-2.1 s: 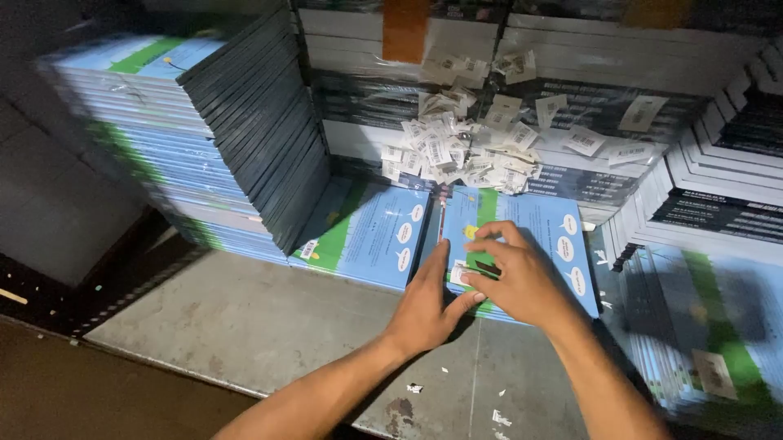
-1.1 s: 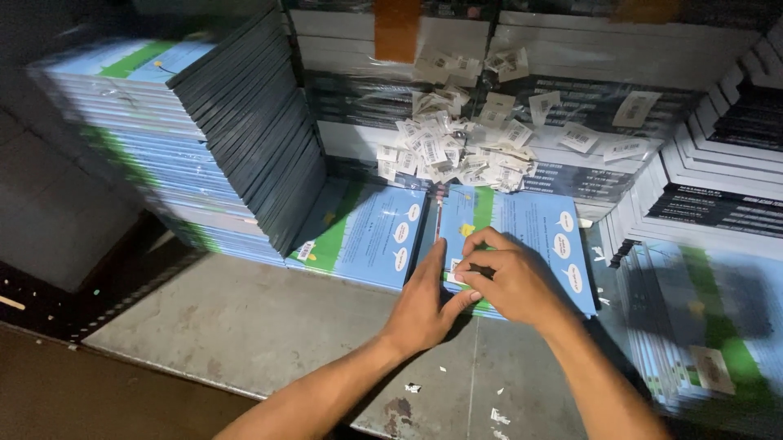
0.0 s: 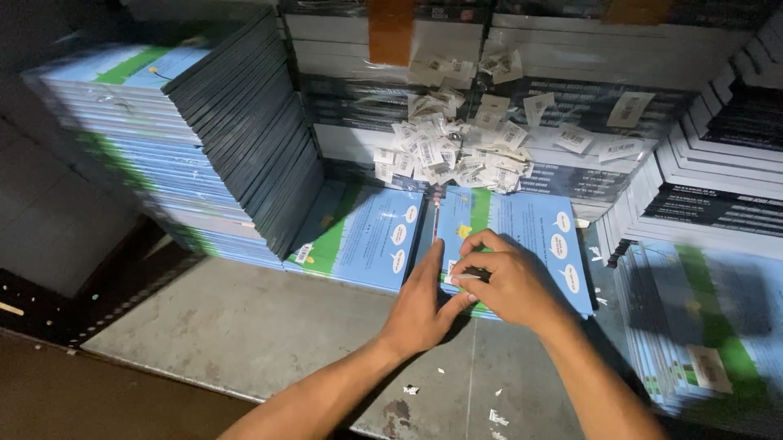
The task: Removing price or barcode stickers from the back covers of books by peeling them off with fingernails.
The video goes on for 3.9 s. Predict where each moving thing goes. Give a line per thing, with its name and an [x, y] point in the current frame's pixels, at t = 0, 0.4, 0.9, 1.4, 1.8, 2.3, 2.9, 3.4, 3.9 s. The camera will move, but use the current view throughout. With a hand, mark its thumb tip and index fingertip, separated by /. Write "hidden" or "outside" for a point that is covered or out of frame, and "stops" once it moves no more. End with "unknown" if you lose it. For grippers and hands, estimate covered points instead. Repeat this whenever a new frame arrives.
left hand: [478, 292]/[438, 241] [478, 290]/[439, 242] [479, 290]/[438, 241] [479, 290]/[439, 242] [479, 290]/[439, 242] [472, 286]/[453, 266] [461, 267]/[449, 284] stops
right hand: [465, 279]/[458, 281] [464, 276]/[459, 280] [463, 275]/[462, 279] [462, 270]/[461, 280] [463, 267]/[463, 276] [465, 264]/[458, 271] [486, 251]/[477, 244] [487, 250]/[478, 247] [485, 249]/[478, 252]

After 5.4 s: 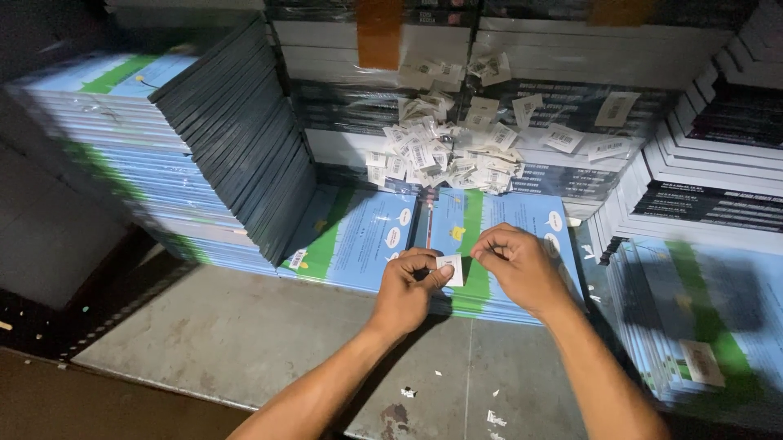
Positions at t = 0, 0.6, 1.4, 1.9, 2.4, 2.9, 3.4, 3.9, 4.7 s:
white barcode sticker: [450, 270] [450, 270] [452, 270] [452, 264] [475, 197] hidden hidden hidden hidden
blue book with green stripe: [502, 252] [502, 252] [502, 252] [502, 252] [502, 252] [502, 252] [463, 252] [352, 231] [352, 235]
left hand: [452, 265]/[448, 279] [453, 266]/[448, 280] [455, 266]/[447, 279] [455, 260]/[446, 279] [472, 190]/[460, 206] [458, 183]/[441, 191] [434, 242]/[398, 232] [425, 267]/[399, 228] [482, 305]/[440, 243]
right hand: [479, 255]/[473, 254] [472, 257]/[468, 255] [467, 260]/[467, 266] [468, 260]/[469, 261] [473, 245]/[472, 239] [477, 242]/[477, 238] [532, 233]/[544, 236] [515, 245]/[526, 242] [483, 254]/[471, 244]

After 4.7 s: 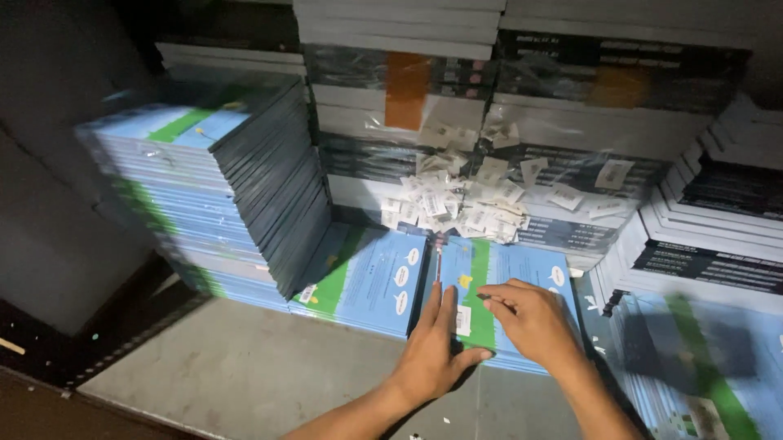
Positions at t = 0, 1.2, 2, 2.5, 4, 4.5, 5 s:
right hand: [489, 301]/[477, 291] [490, 305]/[476, 310] [487, 313]/[485, 319] [469, 313]/[485, 312] [475, 313]/[472, 312] [475, 308]/[476, 292] [476, 318]/[476, 297]

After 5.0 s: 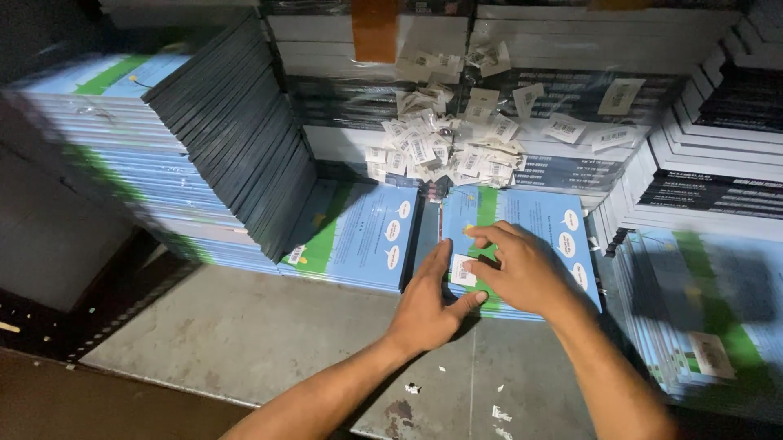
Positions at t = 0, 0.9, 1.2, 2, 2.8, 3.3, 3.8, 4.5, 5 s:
right hand: [472, 268]/[471, 247] [473, 270]/[477, 273] stops

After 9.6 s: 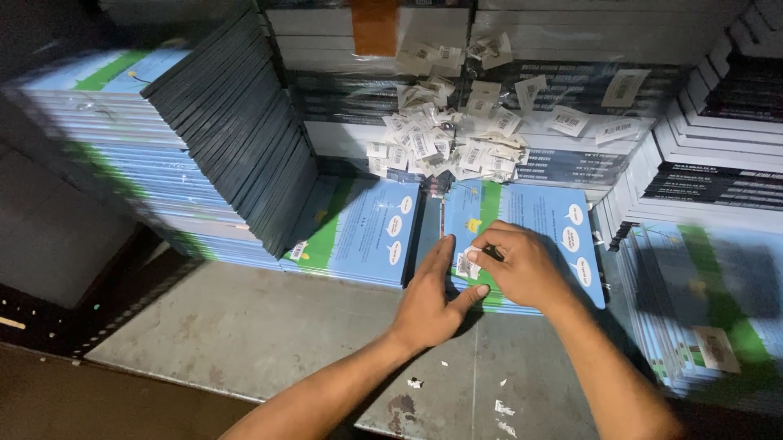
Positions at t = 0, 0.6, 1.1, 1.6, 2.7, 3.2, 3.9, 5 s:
white barcode sticker: [469, 263] [468, 263] [465, 264] [463, 263] [463, 264] [463, 263] [462, 257] [496, 166]
left hand: [488, 286]/[449, 238] [489, 286]/[450, 237] [470, 260]/[464, 259] [468, 258]/[462, 259] [467, 255]/[463, 260] [465, 253]/[461, 261] [463, 250]/[460, 258] [491, 280]/[472, 245]
right hand: [473, 255]/[475, 255] [475, 250]/[470, 252] [488, 234]/[480, 226] [483, 232]/[478, 233] [484, 234]/[482, 246] [483, 232]/[482, 246] [480, 243]/[477, 243] [503, 163]/[533, 181]

